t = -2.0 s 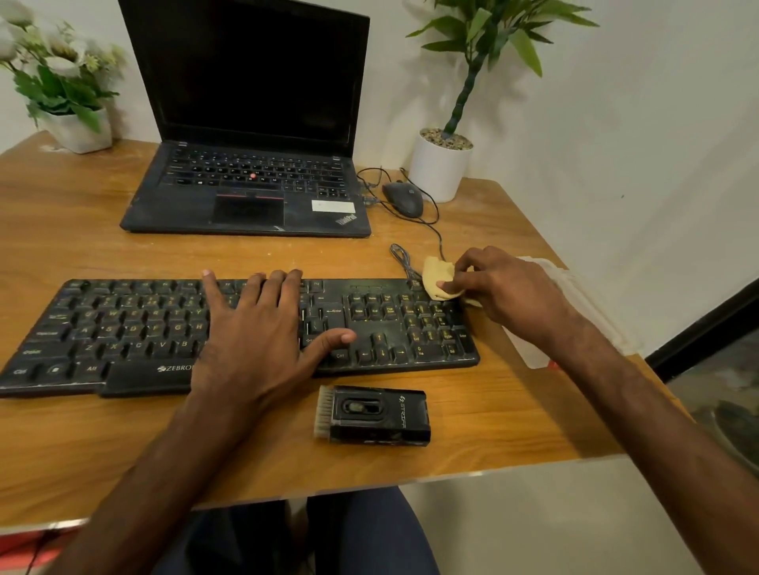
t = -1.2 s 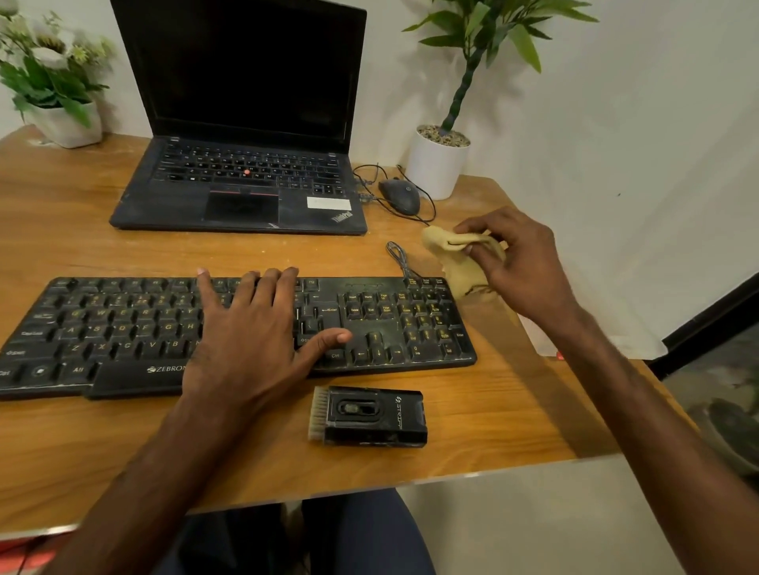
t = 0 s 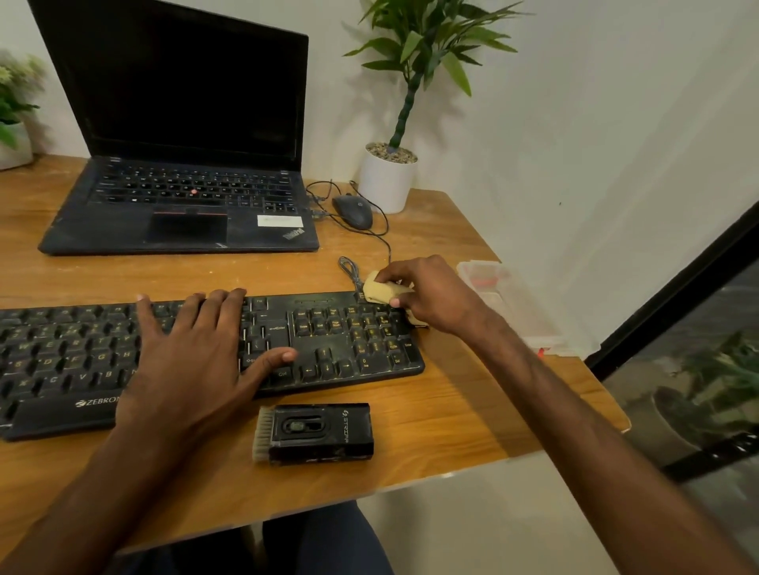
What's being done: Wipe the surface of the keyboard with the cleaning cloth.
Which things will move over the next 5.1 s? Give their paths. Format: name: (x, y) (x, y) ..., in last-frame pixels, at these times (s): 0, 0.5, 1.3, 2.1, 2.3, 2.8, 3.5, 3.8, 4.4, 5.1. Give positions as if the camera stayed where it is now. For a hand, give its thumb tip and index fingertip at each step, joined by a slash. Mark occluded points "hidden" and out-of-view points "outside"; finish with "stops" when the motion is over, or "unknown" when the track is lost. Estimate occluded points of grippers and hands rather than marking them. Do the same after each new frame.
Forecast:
yellow cleaning cloth: (387, 292) (375, 283) (372, 282) (369, 281) (388, 280) (359, 324) (337, 311) (340, 327) (342, 329) (363, 310)
left hand: (288, 344)/(233, 295) (285, 343)/(228, 279) (284, 347)/(227, 280) (281, 347)/(224, 280) (280, 345)/(224, 279) (282, 346)/(223, 282) (279, 341)/(220, 281) (285, 348)/(226, 280) stops
right hand: (392, 302)/(378, 277) (387, 295)/(380, 285) (389, 295)/(375, 285) (393, 293)/(377, 283) (406, 295)/(393, 281) (379, 354)/(359, 334) (363, 322)/(333, 318) (363, 334)/(335, 334) (357, 342)/(341, 332) (366, 309)/(362, 295)

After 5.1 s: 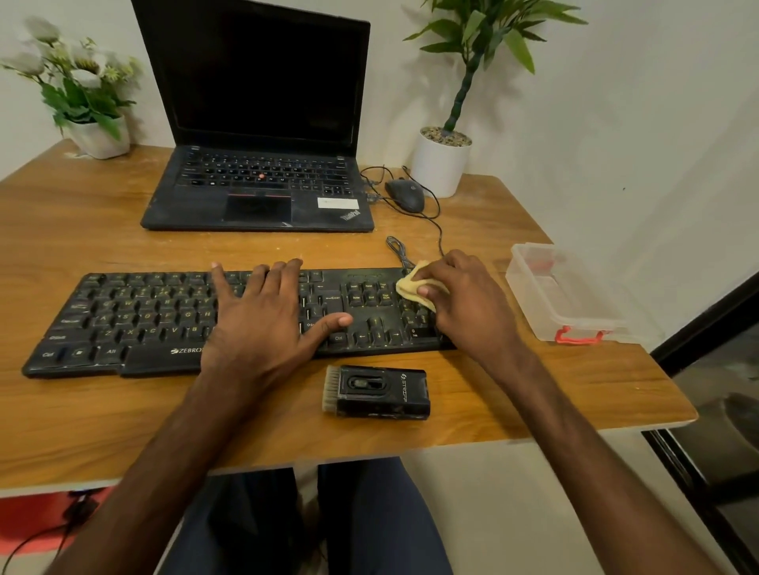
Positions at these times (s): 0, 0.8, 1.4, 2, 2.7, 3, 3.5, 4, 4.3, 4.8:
yellow cleaning cloth: (419, 287) (355, 279) (328, 272) (351, 276) (354, 307) (394, 310) (355, 309) (361, 286) (334, 277) (312, 271)
left hand: (346, 310)/(295, 256) (270, 308)/(228, 242) (324, 347)/(289, 252) (330, 347)/(295, 247) (328, 336)/(292, 244) (327, 336)/(293, 246) (326, 334)/(292, 247) (323, 327)/(288, 248) (312, 248)/(311, 241) (305, 242)/(294, 234)
right hand: (422, 286)/(417, 273) (348, 266)/(338, 251) (339, 278)/(321, 267) (357, 283)/(338, 274) (369, 335)/(350, 326) (423, 332)/(403, 329) (374, 341)/(358, 336) (365, 260)/(361, 254) (362, 237)/(359, 227) (336, 222)/(330, 254)

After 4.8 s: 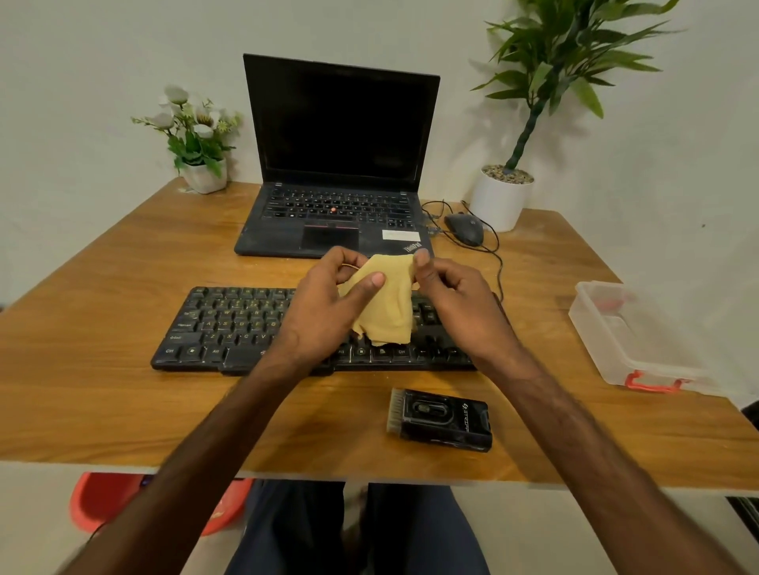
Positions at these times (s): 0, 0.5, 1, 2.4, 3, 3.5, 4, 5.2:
yellow cleaning cloth: (384, 299) (386, 291) (424, 269) (418, 309) (403, 298) (394, 289) (391, 325) (375, 317)
left hand: (380, 273)/(369, 265) (365, 266)/(353, 243) (374, 344)/(347, 279) (382, 361)/(352, 268) (379, 360)/(346, 265) (380, 361)/(346, 265) (383, 365)/(344, 264) (383, 377)/(343, 266)
right hand: (410, 256)/(400, 284) (411, 270)/(402, 263) (427, 248)/(433, 225) (450, 324)/(417, 307) (412, 306)/(402, 286) (401, 275)/(392, 254) (394, 323)/(380, 313) (406, 321)/(376, 313)

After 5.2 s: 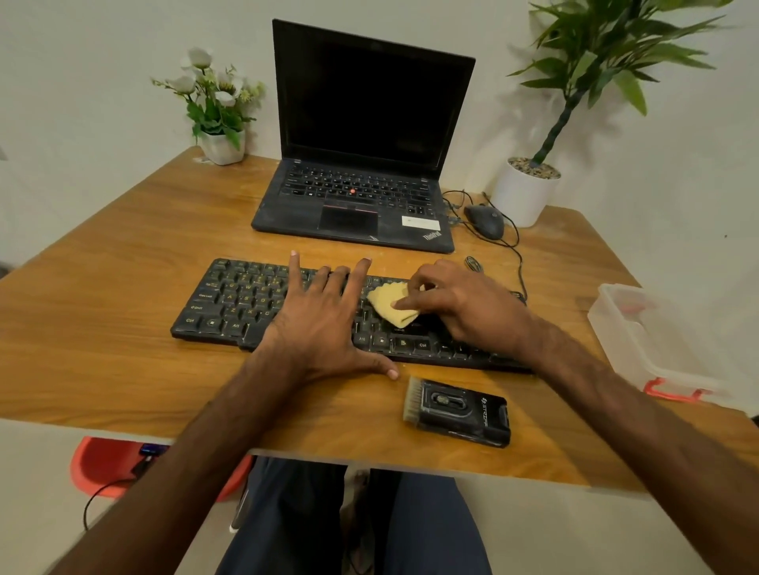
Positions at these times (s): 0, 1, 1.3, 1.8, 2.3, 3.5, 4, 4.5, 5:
yellow cleaning cloth: (395, 303) (411, 283) (389, 326) (378, 283) (366, 278) (418, 273) (412, 267) (402, 263) (376, 264)
left hand: (401, 365)/(365, 249) (398, 358)/(361, 252) (396, 355)/(359, 252) (398, 352)/(357, 248) (398, 353)/(353, 247) (387, 325)/(350, 252) (392, 332)/(350, 253) stops
right hand: (427, 309)/(396, 300) (426, 282)/(405, 270) (421, 334)/(386, 327) (389, 301)/(371, 275) (379, 296)/(360, 275) (446, 278)/(425, 264) (425, 268)/(407, 250) (407, 265)/(395, 243) (391, 269)/(369, 248)

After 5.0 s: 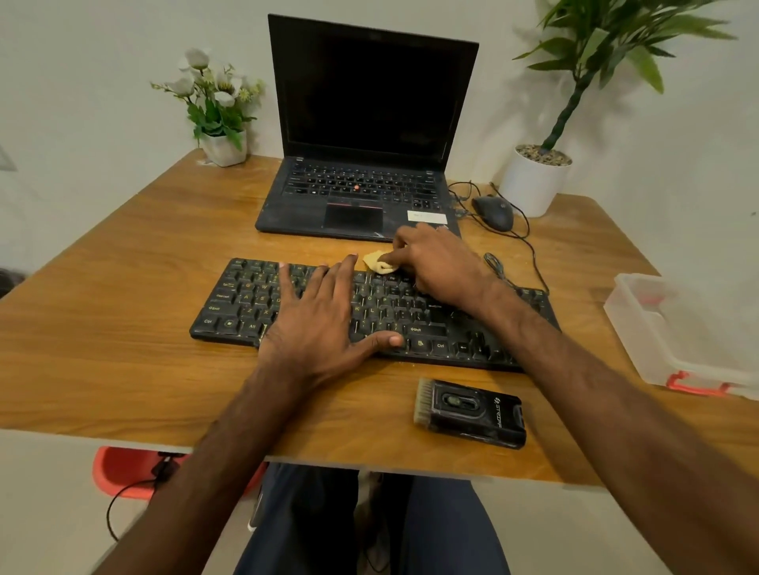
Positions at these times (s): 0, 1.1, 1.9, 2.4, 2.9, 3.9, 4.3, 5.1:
yellow cleaning cloth: (382, 262) (376, 273) (463, 272) (440, 277) (432, 325) (388, 332) (430, 333) (423, 331)
left hand: (400, 330)/(351, 249) (394, 321)/(340, 240) (393, 322)/(344, 244) (391, 319)/(348, 247) (389, 317)/(349, 250) (381, 310)/(345, 246) stops
right hand: (398, 266)/(375, 246) (398, 277)/(371, 263) (467, 265)/(445, 256) (470, 281)/(442, 266) (467, 332)/(434, 327) (409, 347)/(370, 334) (464, 348)/(419, 337) (459, 337)/(419, 333)

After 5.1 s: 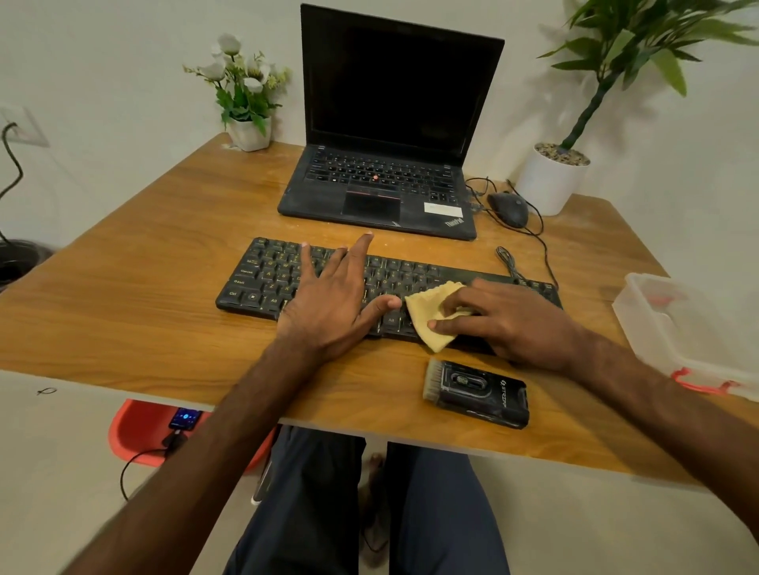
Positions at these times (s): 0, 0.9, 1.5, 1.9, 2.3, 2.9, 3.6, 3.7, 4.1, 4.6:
yellow cleaning cloth: (435, 314) (441, 263) (418, 255) (397, 275) (387, 258) (347, 276) (289, 289) (306, 296) (292, 293) (364, 299)
left hand: (400, 294)/(365, 231) (401, 294)/(373, 246) (402, 294)/(370, 243) (319, 246)/(296, 209) (308, 314)/(252, 229) (312, 317)/(251, 227) (303, 325)/(247, 225) (302, 326)/(246, 226) (297, 328)/(244, 229) (300, 317)/(247, 233)
right hand: (469, 321)/(432, 316) (453, 269)/(445, 252) (423, 266)/(418, 251) (403, 291)/(392, 271) (386, 262)/(383, 246) (352, 287)/(345, 274) (309, 298)/(296, 289) (329, 307)/(312, 297) (312, 303)/(299, 294) (380, 308)/(364, 299)

